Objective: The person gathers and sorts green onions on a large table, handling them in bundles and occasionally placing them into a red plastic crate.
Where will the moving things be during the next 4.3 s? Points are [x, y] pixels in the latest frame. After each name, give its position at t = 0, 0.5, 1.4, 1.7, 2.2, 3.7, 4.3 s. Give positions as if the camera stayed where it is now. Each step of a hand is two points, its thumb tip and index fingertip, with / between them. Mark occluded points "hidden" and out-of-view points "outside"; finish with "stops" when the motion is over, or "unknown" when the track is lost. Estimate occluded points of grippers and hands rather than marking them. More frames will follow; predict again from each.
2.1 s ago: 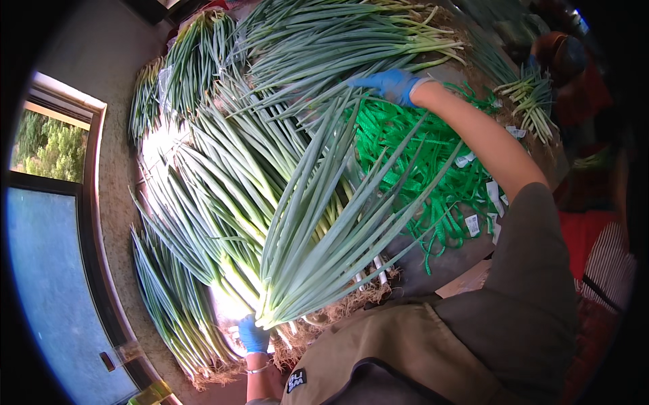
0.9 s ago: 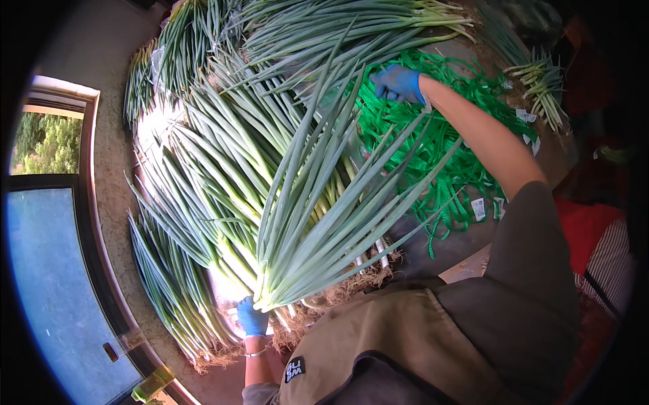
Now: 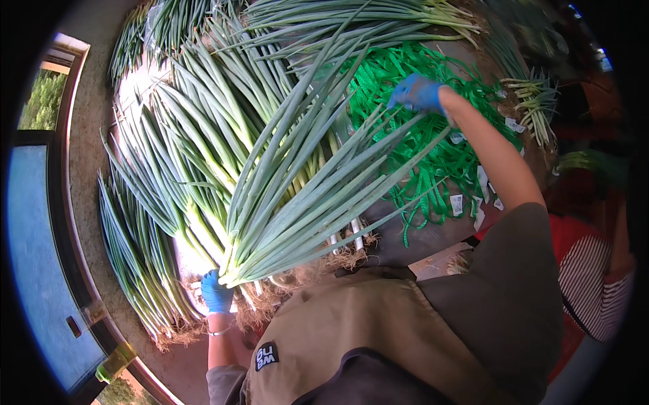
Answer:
large bunch of green onions: [279, 205] [281, 206] [276, 193] [274, 188] [276, 190] [285, 202] [234, 233]
left hand: [232, 278]/[223, 271] [233, 278]/[223, 272] [231, 272]/[222, 265] [231, 271]/[222, 264] [232, 272]/[223, 267] [232, 273]/[224, 264] [187, 285]/[181, 281]
right hand: [395, 102]/[391, 105] [374, 137]/[364, 133] [476, 108]/[473, 104] [452, 85]/[445, 70] [481, 58]/[481, 67] [406, 2]/[396, 2] [258, 350]/[236, 314]

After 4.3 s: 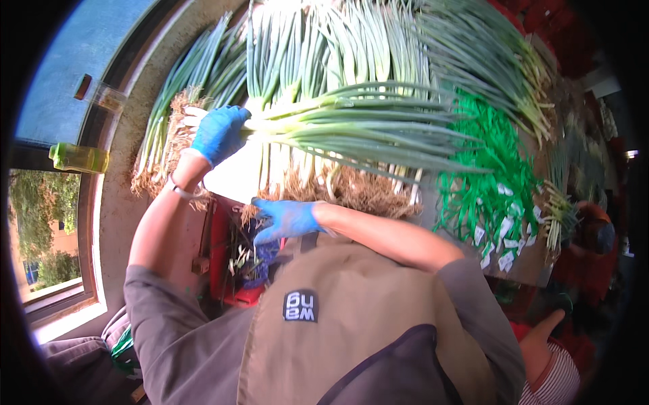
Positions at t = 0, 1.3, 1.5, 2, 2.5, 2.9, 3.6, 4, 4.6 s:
large bunch of green onions: [330, 124] [391, 94] [390, 96] [399, 112] [412, 136] [409, 132] [429, 149] [428, 163] [425, 172]
long green onion leaf: hidden hidden hidden hidden hidden hidden [320, 162] [308, 72] [334, 46]
left hand: [243, 133]/[244, 124] [431, 165]/[438, 171] [434, 172]/[445, 172] [453, 209]/[459, 213] [434, 222]/[438, 214] [424, 189]/[424, 187] [406, 205]/[407, 202] [380, 45]/[376, 43] [396, 50]/[393, 47]
right hand: [260, 236]/[258, 196] [416, 98]/[416, 79] [401, 93]/[407, 71] [423, 180]/[423, 167] [441, 216]/[440, 199] [438, 220]/[441, 203] [458, 235]/[474, 214] [443, 255]/[460, 236] [443, 257]/[456, 239]

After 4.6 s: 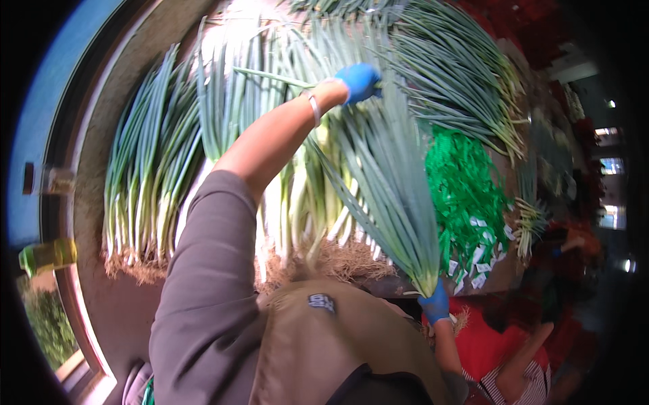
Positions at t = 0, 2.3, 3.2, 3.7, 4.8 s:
large bunch of green onions: [400, 213] [537, 59] hidden hidden hidden
bunch of thick green onions: [223, 132] [223, 132] [238, 139] [230, 130] hidden
right hand: [421, 294]/[433, 275] [544, 105]/[551, 96] [356, 250]/[345, 246] [360, 256]/[350, 249] [308, 269]/[296, 262]

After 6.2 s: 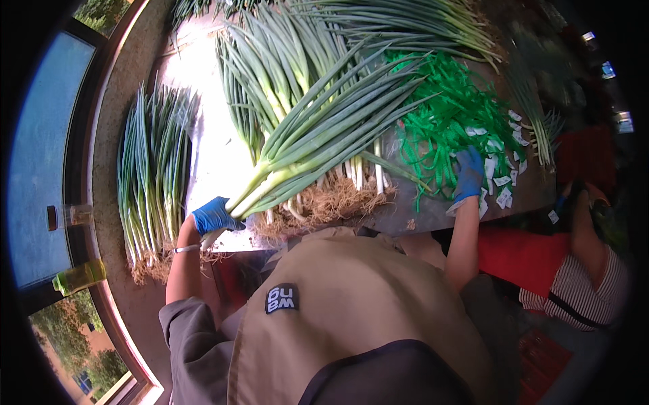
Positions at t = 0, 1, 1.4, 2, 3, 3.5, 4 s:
bunch of thick green onions: [307, 140] [300, 148] [300, 143] [309, 134] [312, 138] [325, 130] [314, 131]
green onion leaf with pale base: hidden hidden hidden [338, 192] [322, 202] [433, 48] [274, 24]
left hand: [243, 229]/[243, 217] [240, 221]/[240, 210] [242, 221]/[239, 207] [244, 222]/[244, 212] [252, 222]/[254, 207] [248, 215]/[249, 196] [250, 220]/[245, 205]
right hand: [460, 153]/[468, 146] [398, 164]/[393, 160] [306, 173]/[305, 172] [293, 193]/[294, 183] [308, 221]/[301, 212] [401, 26]/[397, 18] [127, 77]/[136, 65]

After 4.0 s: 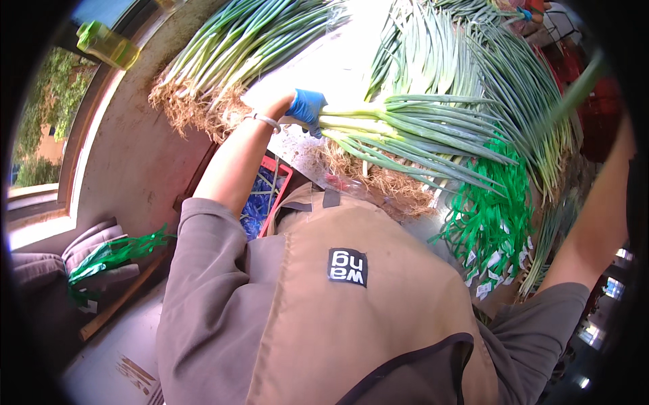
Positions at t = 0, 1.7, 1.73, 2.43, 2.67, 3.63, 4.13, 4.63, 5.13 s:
bunch of thick green onions: [401, 126] [396, 125] [396, 125] [401, 126] [398, 126] [401, 127] [353, 141] [333, 146] [339, 151]
thin green onion leaf: hidden hidden hidden [401, 176] [394, 169] [152, 63] hidden hidden hidden
left hand: [317, 138]/[320, 124] [316, 146]/[312, 135] [315, 146]/[311, 134] [317, 147]/[313, 136] [314, 146]/[311, 132] [294, 153]/[294, 136] [252, 165]/[256, 151] [232, 172]/[234, 159] [239, 168]/[241, 158]
right hand: outside [350, 154]/[358, 151] [352, 154]/[358, 152] [330, 153]/[331, 155] [331, 148]/[331, 148] [238, 128]/[239, 103] [371, 124]/[374, 104] [462, 97]/[461, 87] [468, 81]/[462, 84]

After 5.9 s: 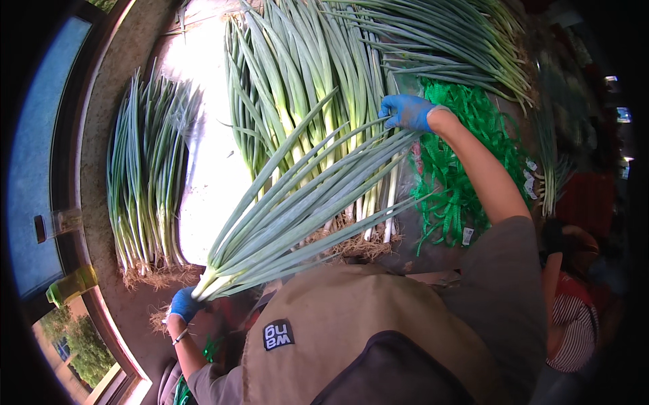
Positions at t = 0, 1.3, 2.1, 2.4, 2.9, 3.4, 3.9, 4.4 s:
bunch of thick green onions: [269, 226] [253, 235] [252, 229] [247, 224] [245, 222] [242, 224] stops
left hand: [208, 306]/[204, 293] [199, 306]/[193, 295] [198, 308]/[192, 297] [196, 305]/[191, 294] stops
right hand: [387, 120]/[387, 117] [371, 153]/[368, 154] [421, 103]/[413, 104] [380, 130]/[372, 125] [425, 93]/[418, 98] [400, 154]/[399, 151] [403, 124]/[400, 120] [404, 140]/[400, 144]

